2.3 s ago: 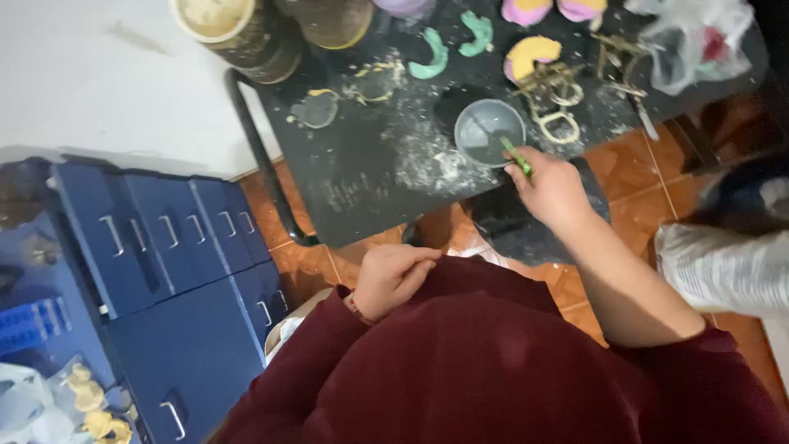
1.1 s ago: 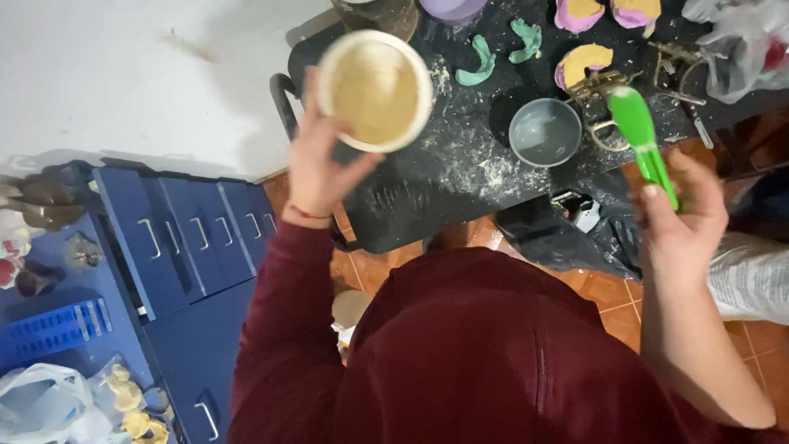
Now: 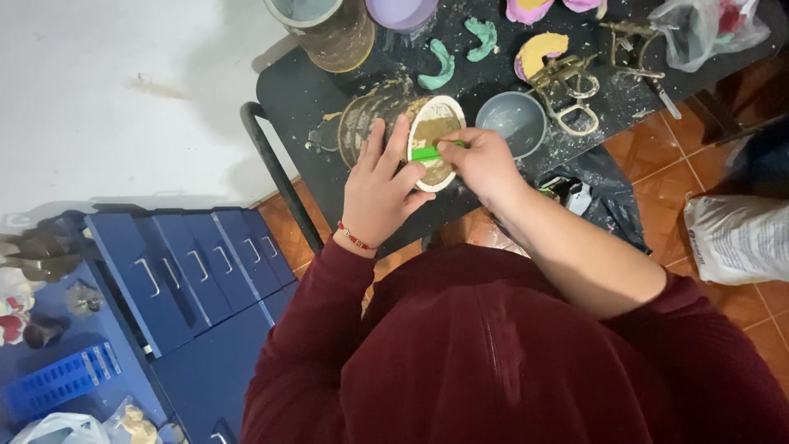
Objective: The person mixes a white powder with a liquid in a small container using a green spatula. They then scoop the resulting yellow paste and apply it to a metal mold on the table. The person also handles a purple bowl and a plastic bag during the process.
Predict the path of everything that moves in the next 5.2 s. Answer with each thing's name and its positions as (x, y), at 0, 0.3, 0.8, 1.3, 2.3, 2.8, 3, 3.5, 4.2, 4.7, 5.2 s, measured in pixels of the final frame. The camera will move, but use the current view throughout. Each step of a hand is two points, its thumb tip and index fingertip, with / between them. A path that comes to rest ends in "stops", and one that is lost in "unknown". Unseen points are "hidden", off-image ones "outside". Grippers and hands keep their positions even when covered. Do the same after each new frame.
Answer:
green spatula: (428, 153) (451, 148) (525, 126) (534, 129) (438, 156) (520, 128) (560, 125) (476, 143) (437, 160) (506, 132) (547, 122)
left hand: (427, 196)/(414, 173) (429, 192)/(413, 167) (432, 186)/(418, 160) (430, 188)/(412, 160) (435, 198)/(416, 175) (435, 188)/(419, 164) (434, 184)/(416, 158) (436, 191)/(418, 169) (436, 193)/(421, 173) (440, 187)/(424, 160) (436, 183)/(416, 158)
right hand: (438, 145)/(434, 148) (469, 141)/(462, 139) (562, 122)/(553, 122) (564, 163)/(560, 144) (457, 153)/(448, 151) (556, 129)/(545, 125) (587, 132)/(583, 123) (501, 162)/(493, 150) (451, 157)/(444, 155) (536, 128)/(527, 125) (566, 131)/(564, 117)

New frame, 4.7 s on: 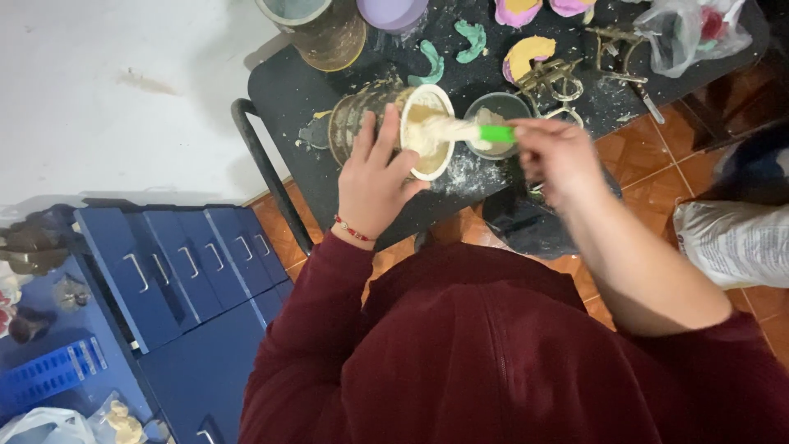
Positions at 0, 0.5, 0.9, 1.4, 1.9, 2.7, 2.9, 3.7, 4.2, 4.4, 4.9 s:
green spatula: (491, 133) (532, 124) (531, 129) (527, 99) (418, 164) (515, 119) (548, 113) (538, 117) (537, 119) (533, 108) (426, 162)
right hand: (520, 130)/(511, 126) (549, 133)/(546, 119) (550, 131)/(548, 120) (555, 107)/(553, 96) (432, 164)/(425, 153) (547, 118)/(537, 114) (572, 116)/(564, 111) (558, 129)/(555, 115) (557, 132)/(556, 116) (559, 116)/(559, 101) (442, 159)/(437, 153)

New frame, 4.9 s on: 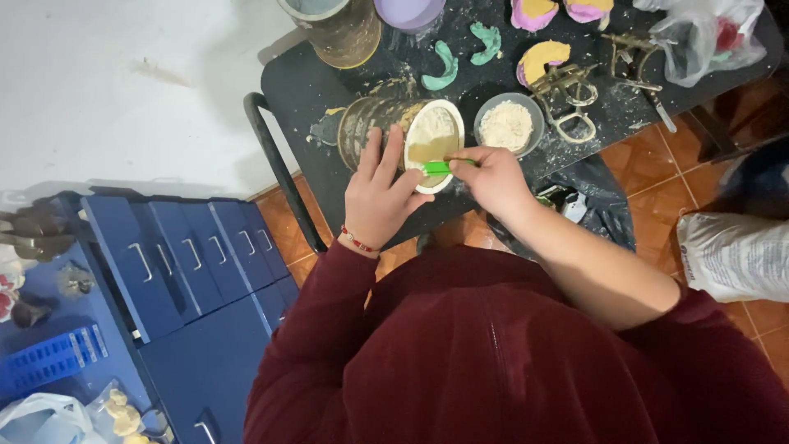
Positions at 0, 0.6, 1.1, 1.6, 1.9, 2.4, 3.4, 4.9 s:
green spatula: (436, 168) (517, 136) (548, 127) (537, 137) (542, 147) (500, 157) (479, 165) (479, 165)
brown jar of cream powder: (401, 139) (403, 131) (393, 126) (383, 122) (297, 106) (263, 68) stops
purple bowl: (408, 11) (408, 11) (408, 11) (408, 11) (408, 11) (408, 11) outside (542, 93)
left hand: (433, 192)/(415, 174) (437, 188)/(421, 164) (420, 175)/(393, 157) (399, 175)/(367, 154) (322, 148)/(289, 135) (280, 91)/(249, 88) (434, 181)/(431, 161) (451, 150)/(444, 126)
right hand: (452, 165)/(447, 160) (548, 134)/(537, 133) (563, 139)/(563, 124) (554, 138)/(552, 129) (562, 129)/(540, 147) (522, 150)/(523, 174) (437, 42)/(449, 25) (565, 138)/(581, 108)

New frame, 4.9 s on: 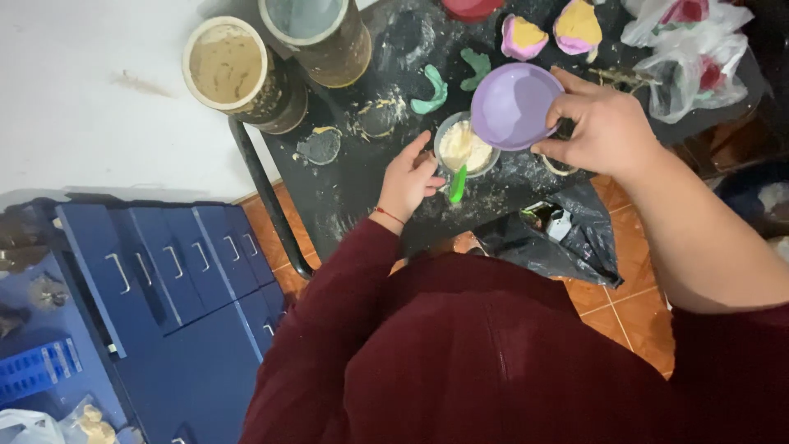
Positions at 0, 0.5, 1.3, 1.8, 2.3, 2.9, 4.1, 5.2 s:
green spatula: (460, 178) (460, 178) (460, 178) (460, 178) (460, 165) (496, 142) (474, 133) (479, 119)
purple bowl: (517, 106) (521, 103) (404, 24) (380, 15) (385, 23) stops
left hand: (433, 157)/(426, 134) (427, 160)/(420, 132) (396, 183)/(392, 156) (363, 207)/(361, 181) (448, 176)/(427, 109) (463, 181)/(444, 102) (464, 169)/(447, 102) (464, 169)/(447, 104)
right hand: (540, 149)/(555, 121) (543, 149)/(558, 121) (420, 73)/(436, 55) (400, 64)/(407, 36) (451, 183)/(455, 153) (493, 154)/(480, 136) (466, 149)/(457, 140) (467, 131)/(460, 119)

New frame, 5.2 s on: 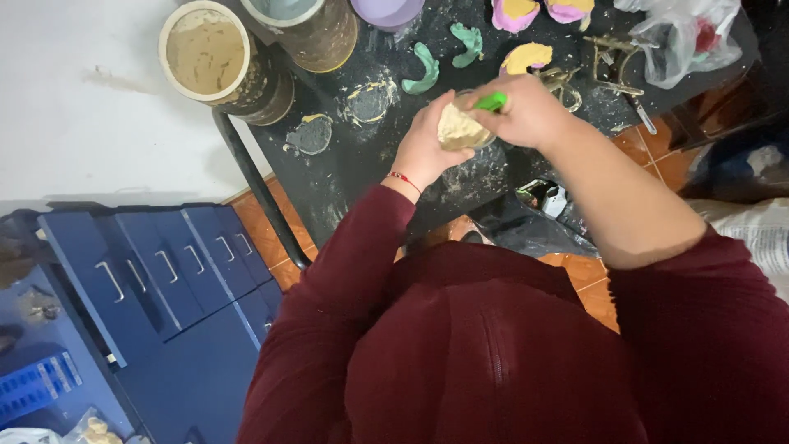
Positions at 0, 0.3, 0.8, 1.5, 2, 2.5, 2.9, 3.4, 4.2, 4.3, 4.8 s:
green spatula: (485, 105) (477, 132) (484, 151) (478, 154) stops
purple bowl: (387, 10) (387, 10) (387, 10) (375, 6) (462, 35) (522, 84) (522, 89) (520, 91) (517, 91) (508, 78) (386, 10)
left hand: (469, 158)/(449, 92) (470, 159)/(448, 90) (462, 168)/(454, 90) (385, 241)/(365, 196) (414, 233)/(406, 195) (432, 214)/(426, 176) (434, 217)/(427, 178) (433, 219)/(425, 180) (431, 221)/(422, 183) (429, 220)/(421, 183) (387, 233)/(374, 200)
right hand: (473, 118)/(465, 107) (464, 147)/(460, 142) (507, 161)/(472, 137) (393, 55)/(403, 37) (487, 90)/(504, 68) (537, 131)/(553, 103) (538, 133)/(554, 107) (542, 130)/(557, 107) (542, 131)/(556, 107) (532, 124)/(550, 104) (400, 52)/(415, 40)

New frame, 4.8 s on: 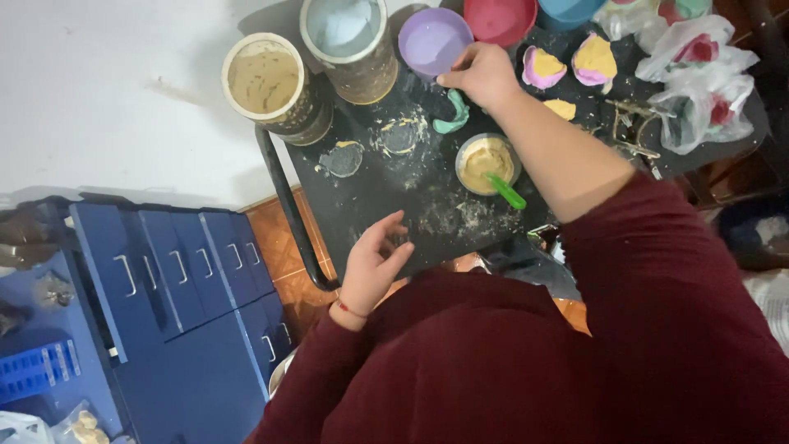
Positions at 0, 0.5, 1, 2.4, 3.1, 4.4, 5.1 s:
green spatula: (503, 189) (503, 189) (524, 154) (518, 142) (534, 158) (575, 180) (566, 188)
small gray mixing cup: (487, 164) (487, 164) (493, 155) (484, 155) (521, 192) (534, 164) (531, 164)
left hand: (408, 249)/(401, 215) (421, 223)/(413, 189) (489, 195)/(485, 119) (480, 196)/(465, 120) (499, 155)/(528, 164) (500, 140)/(537, 129) (498, 142)/(533, 131)
right hand: (440, 81)/(456, 72) (479, 91)/(492, 69) (511, 167)/(511, 152) (527, 130)/(528, 128) (572, 156)/(549, 144) (587, 190)/(611, 192) (600, 200)/(607, 196)

